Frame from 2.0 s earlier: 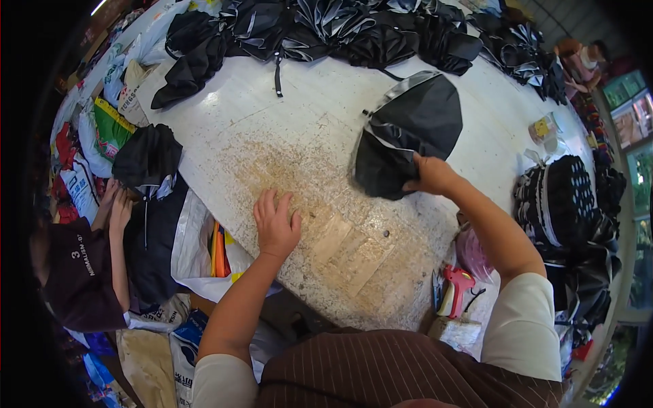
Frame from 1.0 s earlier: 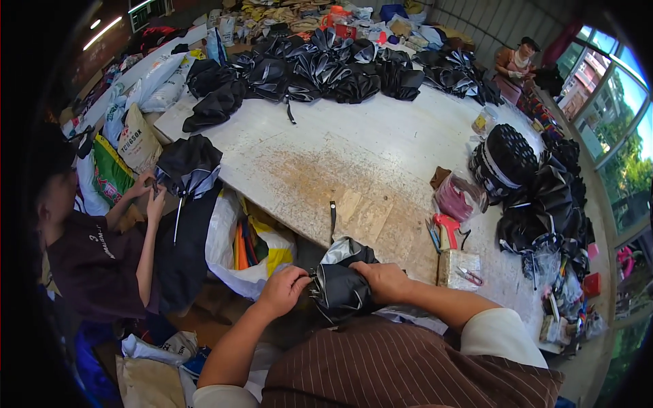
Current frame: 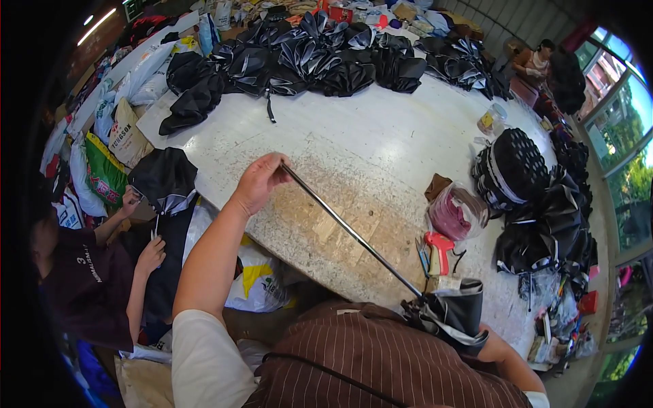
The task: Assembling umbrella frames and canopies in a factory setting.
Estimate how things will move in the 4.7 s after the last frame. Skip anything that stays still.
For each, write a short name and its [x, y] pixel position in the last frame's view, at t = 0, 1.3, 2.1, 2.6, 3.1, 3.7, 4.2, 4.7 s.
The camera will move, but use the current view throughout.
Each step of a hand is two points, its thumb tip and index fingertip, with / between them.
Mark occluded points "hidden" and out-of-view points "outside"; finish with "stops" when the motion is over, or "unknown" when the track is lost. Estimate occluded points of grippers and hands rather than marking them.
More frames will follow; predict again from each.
black and silver folding umbrella: [451, 314] [440, 155] [404, 73] [417, 114] [442, 88] [387, 89] [435, 164] [455, 180]
black and silver folding umbrella: [344, 75] [381, 96] [365, 197] [354, 197] [306, 261] [308, 251] [310, 228] [324, 199]
black and silver folding umbrella: [399, 67] [399, 67] [392, 118] [402, 147] [393, 208] stops
black and silver folding umbrella: hidden [343, 76] [343, 76] [343, 76] [343, 76] [330, 96] [274, 139] [245, 176]
black and silver folding umbrella: hidden hidden hidden [377, 63] [406, 119] stops
left hand: [280, 165]/[289, 165] [264, 211]/[263, 193] [265, 216]/[265, 199] [265, 216]/[265, 199] [270, 215]/[260, 201] [267, 213]/[259, 195] [269, 218]/[258, 197] [317, 200]/[311, 157]
right hand: [462, 347]/[458, 329] [461, 166]/[458, 157] [413, 82]/[413, 78] [432, 129]/[427, 122] [462, 105]/[462, 94] [403, 93]/[398, 87] [458, 184]/[452, 166] [483, 204]/[475, 177]

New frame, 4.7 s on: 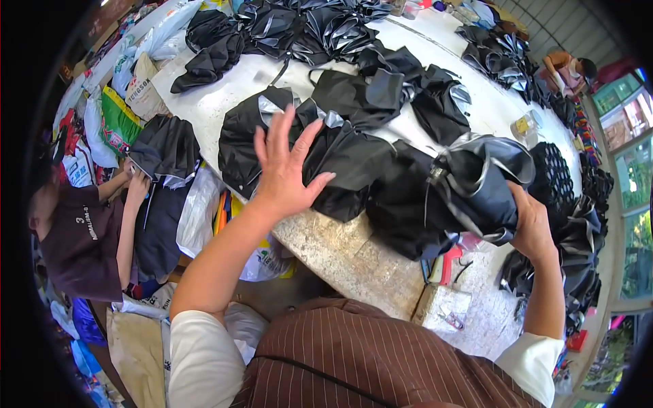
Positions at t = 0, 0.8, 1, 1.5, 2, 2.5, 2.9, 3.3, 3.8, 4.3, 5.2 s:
black and silver folding umbrella: [482, 187] hidden outside hidden hidden hidden outside [402, 308] [459, 303] [431, 404] outside
left hand: [322, 181]/[321, 132] [347, 360]/[364, 357] [359, 348]/[370, 344] [516, 394]/[530, 372] outside outside outside [355, 353]/[370, 361] [331, 343]/[347, 333] [266, 328]/[269, 335] [245, 343]/[246, 330]
right hand: [506, 221]/[504, 189] [470, 306]/[439, 281] [467, 283]/[443, 267] unknown

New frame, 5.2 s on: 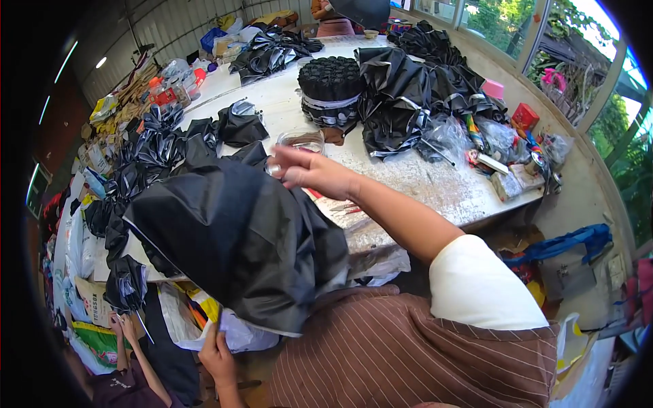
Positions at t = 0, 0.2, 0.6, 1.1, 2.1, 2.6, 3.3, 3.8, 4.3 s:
black and silver folding umbrella: [243, 240] [196, 193] [270, 88] [307, 81] [363, 95] [369, 93] stops
black and silver folding umbrella: [253, 183] [253, 183] [253, 183] [253, 183] [236, 168] [266, 124] [265, 104] [232, 116] [265, 46]
left hand: [219, 336]/[213, 325] [232, 310]/[221, 293] [255, 275]/[241, 257] [266, 233]/[262, 231] [222, 174]/[217, 177] [282, 71]/[262, 60] [309, 293]/[310, 303] [296, 311]/[301, 308] [299, 272]/[307, 266]
right hand: [290, 170]/[281, 156] [292, 189]/[278, 181] [228, 30]/[214, 25] [350, 64]/[349, 55] [344, 111]/[343, 108] [302, 101]/[274, 108] [293, 91]/[270, 94] [251, 168]/[233, 188] [277, 88]/[263, 95]

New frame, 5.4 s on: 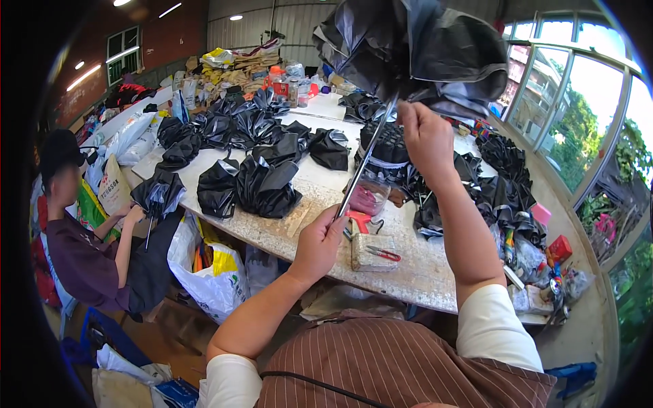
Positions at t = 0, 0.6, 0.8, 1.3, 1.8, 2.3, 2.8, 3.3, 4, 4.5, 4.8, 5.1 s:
black and silver folding umbrella: [410, 53] [308, 221] [302, 230] stops
red thread snips: [383, 253] [378, 248] [378, 251] [379, 256] [366, 254] [343, 256] [335, 269] [332, 232] [297, 276] [291, 275] [289, 269] [295, 277]
left hand: [342, 218]/[348, 208] [329, 287]/[343, 289] [321, 298]/[332, 303] [303, 299]/[309, 303] [298, 304]/[303, 307] [303, 308]/[308, 311] stops
right hand: [399, 118]/[400, 125] [379, 258]/[378, 244] [381, 260]/[376, 249] [382, 263]/[378, 254] [371, 256]/[371, 259] [347, 259]/[354, 254] [343, 271]/[348, 267] [336, 232]/[332, 239] [292, 262]/[289, 270] [289, 258]/[284, 266] [287, 254]/[283, 264] [288, 262]/[286, 270]

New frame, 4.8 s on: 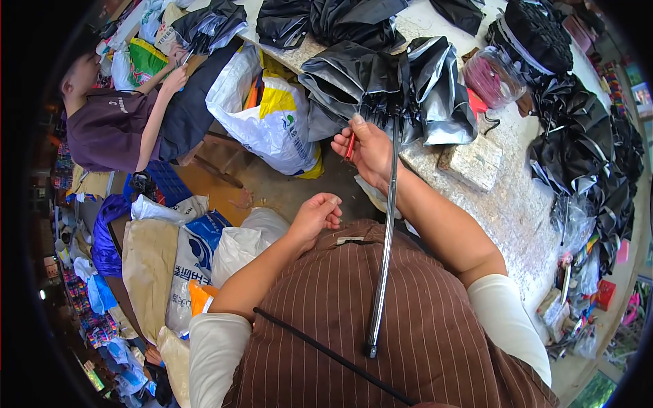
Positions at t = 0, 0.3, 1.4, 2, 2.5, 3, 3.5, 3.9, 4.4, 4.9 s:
black and silver folding umbrella: [354, 19] [354, 19] [354, 19] [354, 19] [373, 16] [413, 35] [507, 76] [433, 43] [523, 81] [618, 84]
black and silver folding umbrella: [388, 90] [388, 90] [522, 69] [477, 53] [577, 110] [569, 90] [641, 170] stops
red thread snips: [351, 142] [355, 156] [492, 170] stops
left hand: [334, 200]/[340, 203] [330, 195]/[336, 197] [395, 202]/[409, 176] [372, 166]/[374, 146] [349, 47]/[330, 24] [377, 43]/[371, 38] outside [365, 132]/[381, 135] [465, 154]/[455, 157] [429, 187]/[422, 190]
right hand: [356, 118]/[346, 128] [353, 130]/[348, 138] [552, 94]/[553, 88] [484, 78]/[513, 59] [565, 111]/[577, 110] [546, 113]/[563, 98] [474, 72]/[474, 39] [476, 68]/[463, 57] [504, 131]/[489, 108] [581, 106]/[562, 96]

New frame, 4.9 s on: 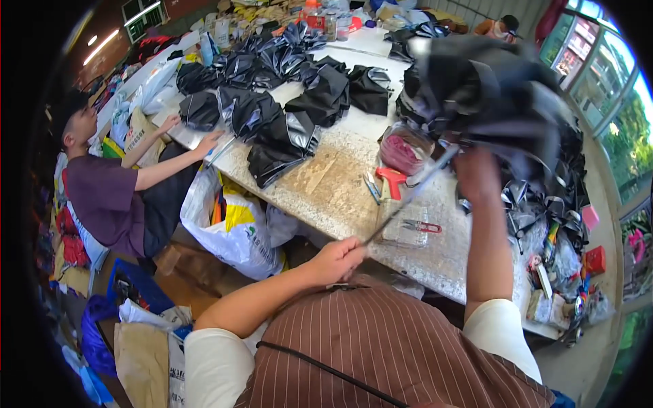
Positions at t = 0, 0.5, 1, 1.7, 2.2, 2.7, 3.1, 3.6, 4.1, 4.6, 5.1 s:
black and silver folding umbrella: [490, 102] [591, 74] outside outside [350, 10] [334, 20] [392, 37] [422, 19] [408, 38] [361, 47] [413, 45]
left hand: [364, 257]/[361, 261] [380, 235]/[391, 236] [322, 179]/[331, 180] [328, 212]/[347, 212] [279, 227]/[305, 226] [301, 223]/[326, 220] [323, 230]/[345, 230] [339, 234]/[354, 230] [333, 230]/[345, 225] [321, 219]/[331, 214] [326, 221]/[327, 201]
right hand: [476, 139]/[460, 140] [502, 91]/[475, 65] [480, 240]/[482, 243] [424, 77]/[426, 62] [421, 46]/[409, 42] [383, 84]/[389, 70] [438, 27]/[434, 15] [441, 51]/[449, 32] [435, 56]/[447, 48] [411, 116]/[409, 115] [421, 72]/[431, 73]

